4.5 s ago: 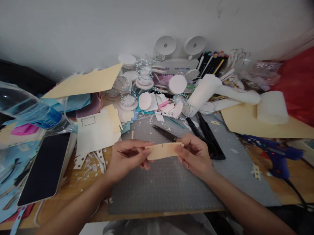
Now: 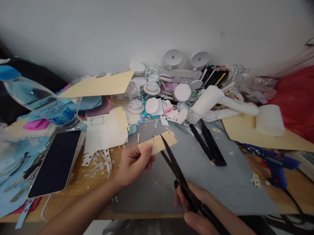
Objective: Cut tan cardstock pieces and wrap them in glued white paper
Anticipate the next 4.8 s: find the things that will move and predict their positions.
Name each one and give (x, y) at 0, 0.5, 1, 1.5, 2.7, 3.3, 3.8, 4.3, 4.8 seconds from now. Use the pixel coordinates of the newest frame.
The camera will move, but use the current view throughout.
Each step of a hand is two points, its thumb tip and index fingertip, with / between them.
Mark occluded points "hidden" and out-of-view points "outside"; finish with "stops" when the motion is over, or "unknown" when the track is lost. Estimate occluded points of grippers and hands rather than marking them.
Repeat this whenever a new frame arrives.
black-handled scissors: (185, 187) (180, 183) (178, 180) (178, 180) (177, 178) (178, 176) (185, 171) (172, 159) (172, 160)
tan cardstock piece: (155, 144) (156, 145) (156, 146) (156, 145) (155, 145) (153, 145) (146, 140) (145, 139) (142, 140)
small tan cardstock offcuts: hidden hidden hidden hidden hidden hidden (170, 142) (170, 142) (153, 137)
left hand: (151, 145)/(152, 165) (153, 148)/(154, 165) (154, 149)/(156, 167) (154, 148)/(155, 166) (156, 146)/(156, 164) (158, 143)/(157, 159) (148, 137)/(150, 151) (148, 136)/(149, 151) (141, 138)/(146, 152)
right hand: (176, 211)/(179, 206) (173, 201)/(175, 196) (169, 193)/(174, 194) (166, 186)/(176, 192) (167, 177)/(178, 195) (165, 172)/(173, 190) (182, 177)/(191, 185) (175, 167)/(181, 162) (156, 139)/(152, 133)

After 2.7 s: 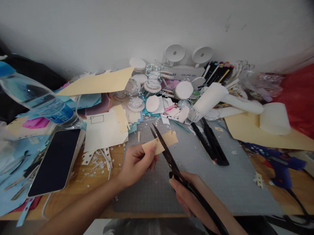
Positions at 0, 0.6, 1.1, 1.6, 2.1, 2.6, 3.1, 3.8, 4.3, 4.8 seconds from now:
black-handled scissors: (178, 179) (179, 176) (187, 171) (173, 158) (173, 160) (173, 160) (173, 160) (173, 163) (136, 147) (124, 116)
tan cardstock piece: (156, 144) (154, 144) (147, 139) (145, 138) (142, 139) (144, 138) (203, 135) (223, 133) (208, 136) (189, 144)
small tan cardstock offcuts: hidden hidden (171, 141) (171, 141) (154, 136) (163, 124) (208, 133) (236, 131) (219, 135) (200, 141)
left hand: (157, 145)/(157, 164) (158, 143)/(158, 159) (148, 136)/(151, 150) (148, 135)/(150, 150) (142, 137)/(147, 152) (145, 136)/(148, 151) (175, 181)/(182, 165) (192, 187)/(189, 183) (148, 169)/(147, 168) (123, 127)/(128, 131)
right hand: (168, 177)/(180, 196) (166, 172)/(174, 190) (183, 177)/(192, 185) (176, 167)/(183, 161) (157, 138)/(153, 132) (160, 124)/(157, 127) (206, 131)/(201, 134) (231, 129)/(219, 130) (216, 133)/(208, 132) (197, 140)/(191, 141)

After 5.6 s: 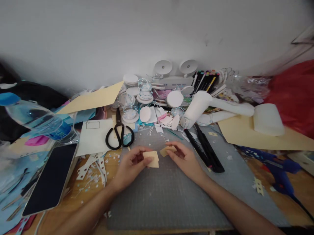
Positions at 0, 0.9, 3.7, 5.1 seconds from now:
blue hot glue gun: (276, 164) (276, 164) outside (181, 155)
tan cardstock piece: (152, 159) (159, 164) hidden (162, 172)
left hand: (152, 157)/(151, 153) (159, 171)/(157, 157) (167, 193)/(166, 173) (188, 226)/(180, 186)
right hand: (168, 151)/(166, 145) (167, 159)/(167, 160) (302, 182)/outside (181, 157)/(185, 158)

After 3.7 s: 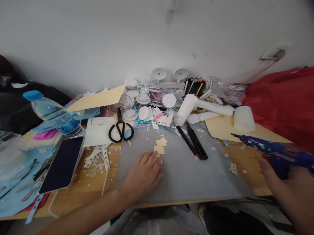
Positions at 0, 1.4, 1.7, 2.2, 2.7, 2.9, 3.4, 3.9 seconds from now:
blue hot glue gun: (279, 153) (170, 143) (171, 144) (168, 147) (167, 148) (166, 148) (168, 146) (171, 144)
left hand: (162, 174)/(161, 160) (178, 198)/(172, 169) (177, 196)/(172, 170) (173, 188)/(173, 171) stops
right hand: (258, 158)/(268, 163) (174, 147)/(177, 147) (174, 149)/(177, 149) (171, 151)/(175, 151) (172, 152)/(175, 152) (172, 152)/(175, 152) (173, 149)/(176, 149) (177, 148)/(179, 147)

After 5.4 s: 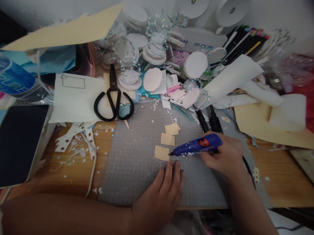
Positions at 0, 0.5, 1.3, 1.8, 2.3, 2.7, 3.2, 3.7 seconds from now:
blue hot glue gun: (199, 145) (197, 149) (188, 151) (194, 146) (189, 149) (187, 149) (193, 149) (197, 149)
right hand: (205, 146)/(200, 139) (204, 149)/(197, 143) (195, 149)/(190, 147) (191, 146)/(194, 142) (190, 147)/(191, 144) (190, 148)/(189, 144) (195, 147)/(194, 144) (200, 147)/(198, 142)

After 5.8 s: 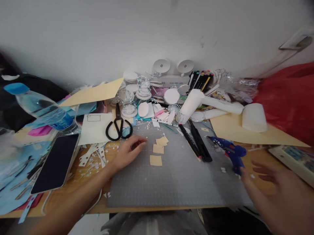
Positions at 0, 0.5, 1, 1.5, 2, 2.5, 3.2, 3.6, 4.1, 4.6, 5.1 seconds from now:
tan cardstock piece: (156, 161) (156, 161) (156, 161) (156, 161) (156, 161) (156, 161) hidden hidden (156, 160) (158, 156) (157, 153)
tan cardstock piece: (158, 149) (157, 146) (162, 144) (157, 155) (157, 157) (156, 158) (156, 158) (155, 157) (156, 159) (157, 155) (157, 152)
left hand: (145, 142)/(148, 141) (138, 133)/(143, 141) (139, 134)/(144, 142) (141, 134)/(145, 143) (142, 135)/(146, 143) (142, 135)/(146, 144) (142, 135)/(146, 144) (142, 135)/(146, 144) (143, 135)/(146, 145) (156, 157)/(155, 154) (154, 155)/(150, 158)
right hand: (239, 167)/(250, 166) (162, 150)/(160, 149) (170, 148)/(165, 146) (164, 160)/(161, 162) (162, 162)/(160, 165) (161, 163)/(159, 164) (162, 165)/(157, 164) (163, 164)/(156, 164) (160, 163)/(157, 157) (160, 159)/(161, 156) (163, 152)/(163, 154)

